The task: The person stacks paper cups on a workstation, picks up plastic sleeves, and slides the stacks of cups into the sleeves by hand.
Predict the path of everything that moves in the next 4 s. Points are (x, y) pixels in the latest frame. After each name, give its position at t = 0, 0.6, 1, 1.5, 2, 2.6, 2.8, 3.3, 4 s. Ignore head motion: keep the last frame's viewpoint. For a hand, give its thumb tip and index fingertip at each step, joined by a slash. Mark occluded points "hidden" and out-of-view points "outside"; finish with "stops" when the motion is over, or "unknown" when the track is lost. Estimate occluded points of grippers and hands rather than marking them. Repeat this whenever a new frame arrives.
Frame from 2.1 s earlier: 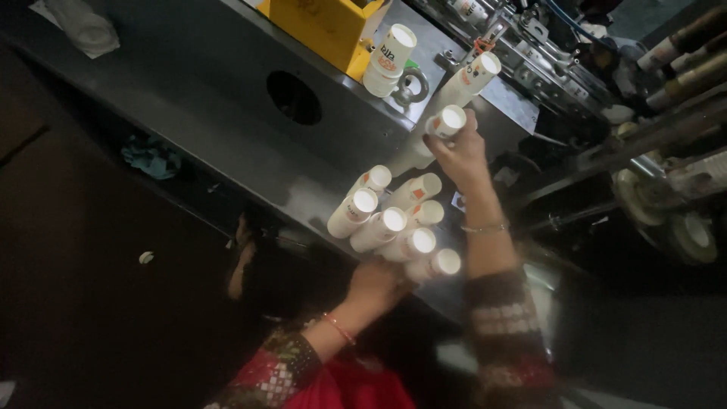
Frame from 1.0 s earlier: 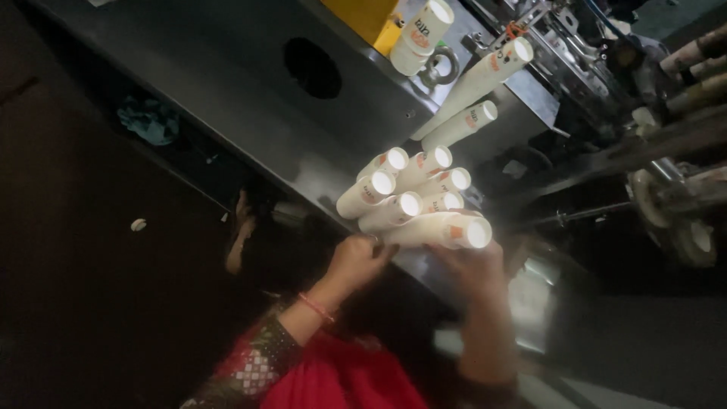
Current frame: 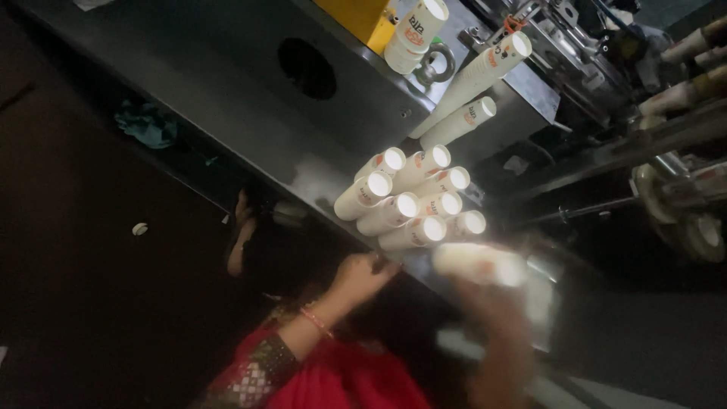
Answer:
stack of white paper cups: (477, 265) (430, 248) (430, 248) (430, 248) (430, 248) (430, 256) (431, 257) (448, 256) (471, 254)
stack of white paper cups: (459, 123) (459, 123) (465, 114) (527, 126) (510, 252) (489, 260) (490, 261) (481, 253) (537, 288)
stack of white paper cups: (412, 234) (412, 234) (412, 234) (412, 234) (412, 234) (412, 234) (412, 234) (418, 236) (451, 232)
left hand: (401, 266)/(385, 267) (440, 350)/(436, 347) (436, 340)/(427, 339) (433, 339)/(421, 337) (427, 329)/(420, 328) (427, 269)/(418, 264) (431, 268)/(422, 268) (435, 263)/(426, 271) (444, 262)/(430, 260)
right hand: (430, 268)/(445, 252) (493, 197)/(497, 191) (441, 136)/(451, 115) (486, 146)/(516, 120) (456, 263)/(474, 241) (455, 273)/(464, 256) (454, 271)/(463, 254) (445, 259)/(471, 244) (497, 287)/(524, 278)

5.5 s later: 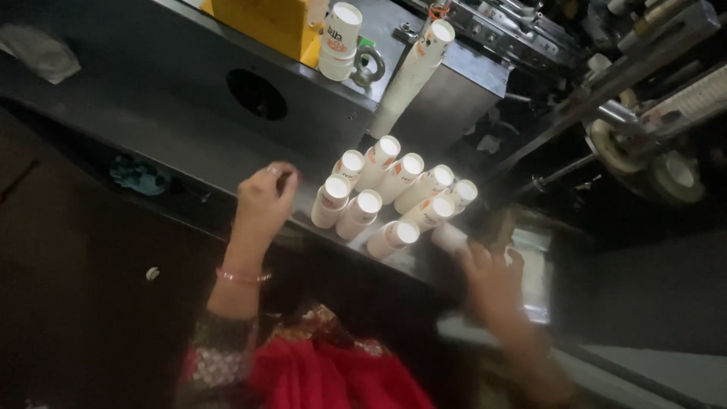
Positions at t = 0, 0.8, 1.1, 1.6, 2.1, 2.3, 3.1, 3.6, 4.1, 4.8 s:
stack of white paper cups: (463, 244) (481, 228) (472, 229) (455, 231) stops
stack of white paper cups: (345, 168) (327, 164) (308, 164) (306, 165) (389, 280) (428, 273) (417, 242) (405, 231) (465, 235) (391, 235)
left hand: (297, 176)/(296, 173) (340, 160)/(342, 149) (320, 149)/(314, 137) (316, 188)/(301, 165) (386, 290)/(384, 266) (400, 285)/(400, 255) (386, 267)/(377, 264) (385, 251)/(379, 256) (381, 259)/(370, 268) (372, 293)/(364, 295)
right hand: (469, 278)/(462, 252) (462, 250)/(451, 234) (479, 253)/(457, 235) (477, 291)/(474, 278) (397, 302)/(398, 267) (412, 287)/(413, 253) (414, 259)/(420, 238) (405, 248)/(409, 225) (413, 257)/(420, 233) (456, 211)/(457, 202)

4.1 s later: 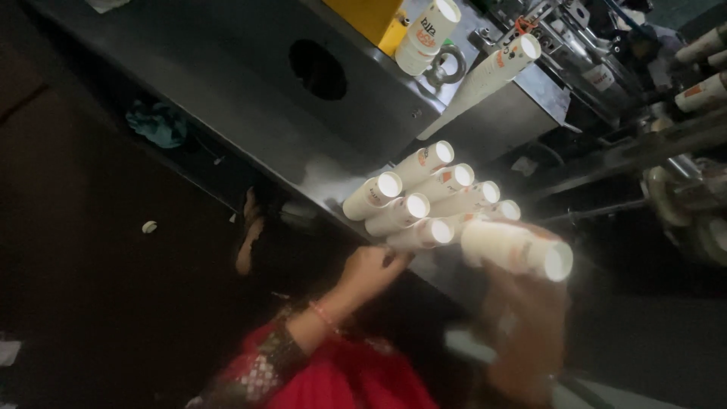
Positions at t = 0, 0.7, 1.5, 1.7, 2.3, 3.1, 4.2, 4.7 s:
stack of white paper cups: (420, 235) (420, 235) (420, 235) (420, 235) (420, 235) (420, 235) (429, 194) (436, 193)
stack of white paper cups: (513, 249) (436, 233) (436, 233) (436, 233) (436, 233) (428, 235) (452, 215) (457, 215)
tall stack of white paper cups: (482, 84) (482, 84) (556, 56) (548, 174) (469, 236) (518, 244) (478, 57) (478, 86)
left hand: (409, 254)/(393, 260) (387, 285)/(377, 286) (383, 281)/(377, 280) (384, 274)/(377, 274) (413, 255)/(407, 257) (435, 253)/(428, 263) (411, 237)/(407, 239) (415, 244)/(413, 242)
right hand: (444, 259)/(455, 237) (498, 223)/(500, 214) (501, 87)/(520, 60) (495, 198)/(522, 161) (442, 257)/(457, 232) (470, 255)/(475, 235) (454, 87)/(461, 66) (460, 127)/(454, 117)

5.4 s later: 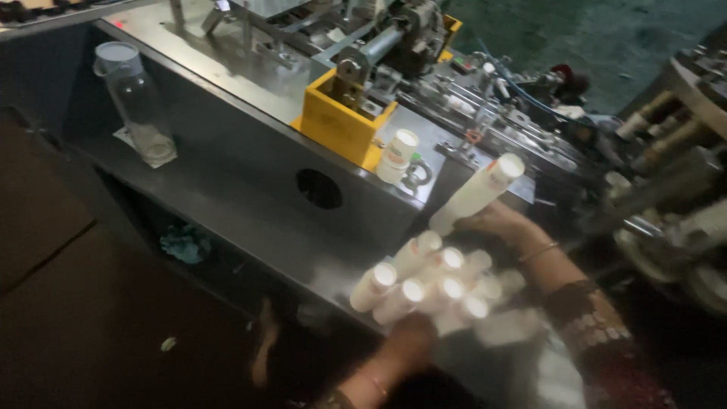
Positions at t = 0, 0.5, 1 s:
tall stack of white paper cups: (477, 193) (546, 351) (466, 351)
left hand: (428, 344)/(426, 339) (438, 338)/(436, 338) (439, 375)/(432, 348)
right hand: (458, 229)/(452, 215) (466, 332)/(464, 305) (454, 378)/(453, 349)

